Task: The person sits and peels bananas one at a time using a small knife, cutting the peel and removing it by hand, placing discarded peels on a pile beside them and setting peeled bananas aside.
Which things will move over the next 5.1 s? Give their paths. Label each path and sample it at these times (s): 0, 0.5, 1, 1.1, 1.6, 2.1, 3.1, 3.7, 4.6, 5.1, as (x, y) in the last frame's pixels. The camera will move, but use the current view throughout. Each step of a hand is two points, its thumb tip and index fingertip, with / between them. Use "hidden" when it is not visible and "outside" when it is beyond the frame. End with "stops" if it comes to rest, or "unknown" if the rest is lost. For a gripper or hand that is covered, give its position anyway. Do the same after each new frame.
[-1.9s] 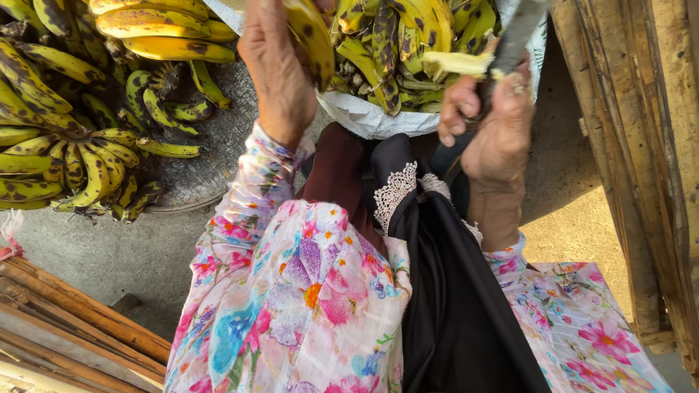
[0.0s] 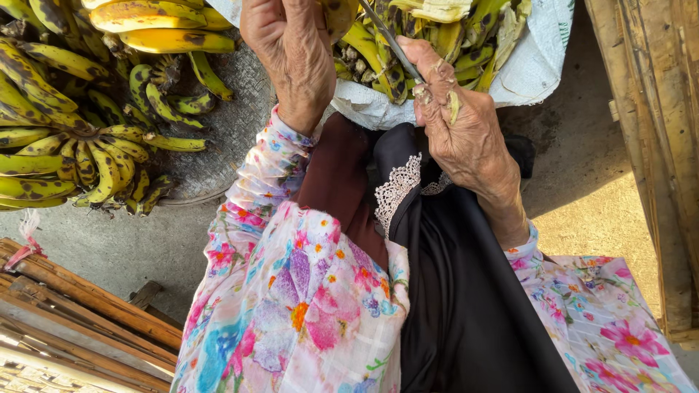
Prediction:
small knife: (395, 48) (374, 61) (420, 64) (417, 51) (461, 47) (496, 54) (490, 54) (495, 59) (491, 62) (496, 67)
yellow banana: (340, 16) (361, 27) (380, 36) (381, 42) (399, 55) (404, 58) (417, 61) (422, 70) (386, 52) (390, 66)
right hand: (424, 96)/(410, 47) (407, 107)/(394, 57) (398, 73)/(408, 36) (400, 68)/(401, 47) (428, 68)/(416, 60) (437, 65)/(448, 47) (435, 79)/(442, 57) (438, 71)/(444, 53) (426, 79)/(427, 68) (438, 70)/(439, 65)

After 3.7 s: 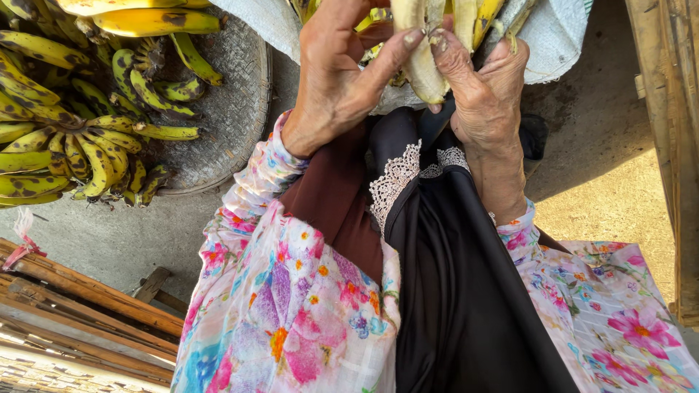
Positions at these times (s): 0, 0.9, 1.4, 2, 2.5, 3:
small knife: (505, 27) (501, 32) (506, 37) (503, 34) (501, 32) (489, 18)
yellow banana: (421, 44) (381, 25) (385, 41) (414, 15) (403, 7) (399, 7)
left hand: (414, 38)/outside (400, 41)/outside (381, 38)/outside outside outside outside
right hand: (440, 45)/(446, 22) (425, 54)/(427, 41) (439, 43)/(441, 38) (434, 35)/(440, 31) (442, 44)/(439, 30) (462, 37)/outside

